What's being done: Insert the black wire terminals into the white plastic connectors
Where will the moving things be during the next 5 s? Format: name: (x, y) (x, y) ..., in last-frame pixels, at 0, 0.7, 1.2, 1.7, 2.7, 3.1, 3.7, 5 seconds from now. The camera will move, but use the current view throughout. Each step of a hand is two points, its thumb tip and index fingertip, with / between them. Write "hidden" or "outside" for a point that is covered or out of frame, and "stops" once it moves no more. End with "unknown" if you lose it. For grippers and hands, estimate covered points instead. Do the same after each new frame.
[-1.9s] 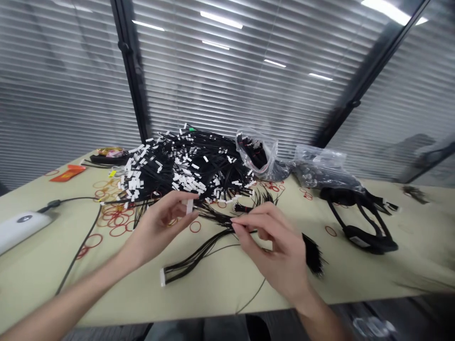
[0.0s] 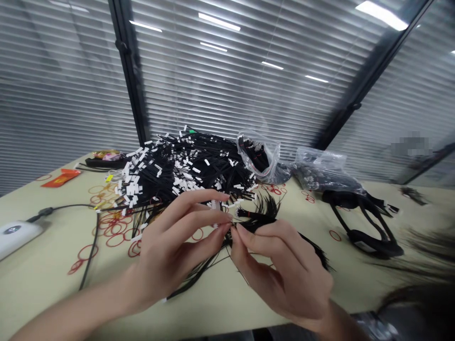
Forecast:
white connector with black wires: (225, 222) (217, 219) (216, 218) (221, 223) (231, 208) (227, 207) (209, 200) (207, 225)
single black wire: (235, 225) (239, 231) (238, 235) (249, 244) (241, 234) (237, 236) (224, 209) (220, 224)
left hand: (219, 226)/(228, 219) (221, 233)/(233, 225) (217, 233)/(228, 226) (217, 244)/(235, 242) (220, 229)/(242, 213) (218, 226)/(241, 210) (215, 213)/(219, 186) (210, 240)/(207, 224)
right hand: (239, 233)/(242, 238) (242, 230)/(249, 242) (241, 231)/(249, 238) (245, 238)/(252, 236) (244, 207)/(251, 208) (245, 204)/(251, 209) (226, 209)/(236, 210) (225, 230)/(229, 228)

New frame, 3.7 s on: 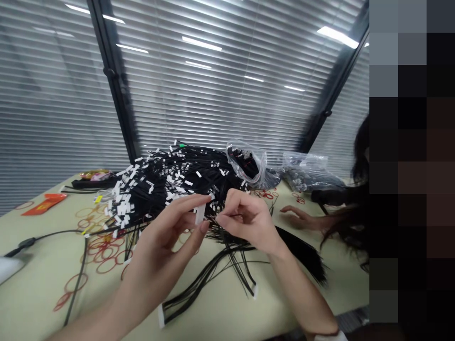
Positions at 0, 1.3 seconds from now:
white connector with black wires: (200, 215) (199, 239)
single black wire: (215, 222) (212, 236)
left hand: (207, 227)/(209, 200) (203, 253)/(199, 238)
right hand: (217, 222)/(226, 221) (217, 242)/(219, 240)

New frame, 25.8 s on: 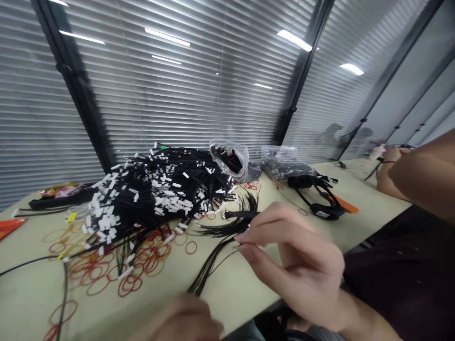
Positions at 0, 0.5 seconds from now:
single black wire: (233, 250) (284, 336)
right hand: (242, 250)/(242, 243) (299, 340)/outside

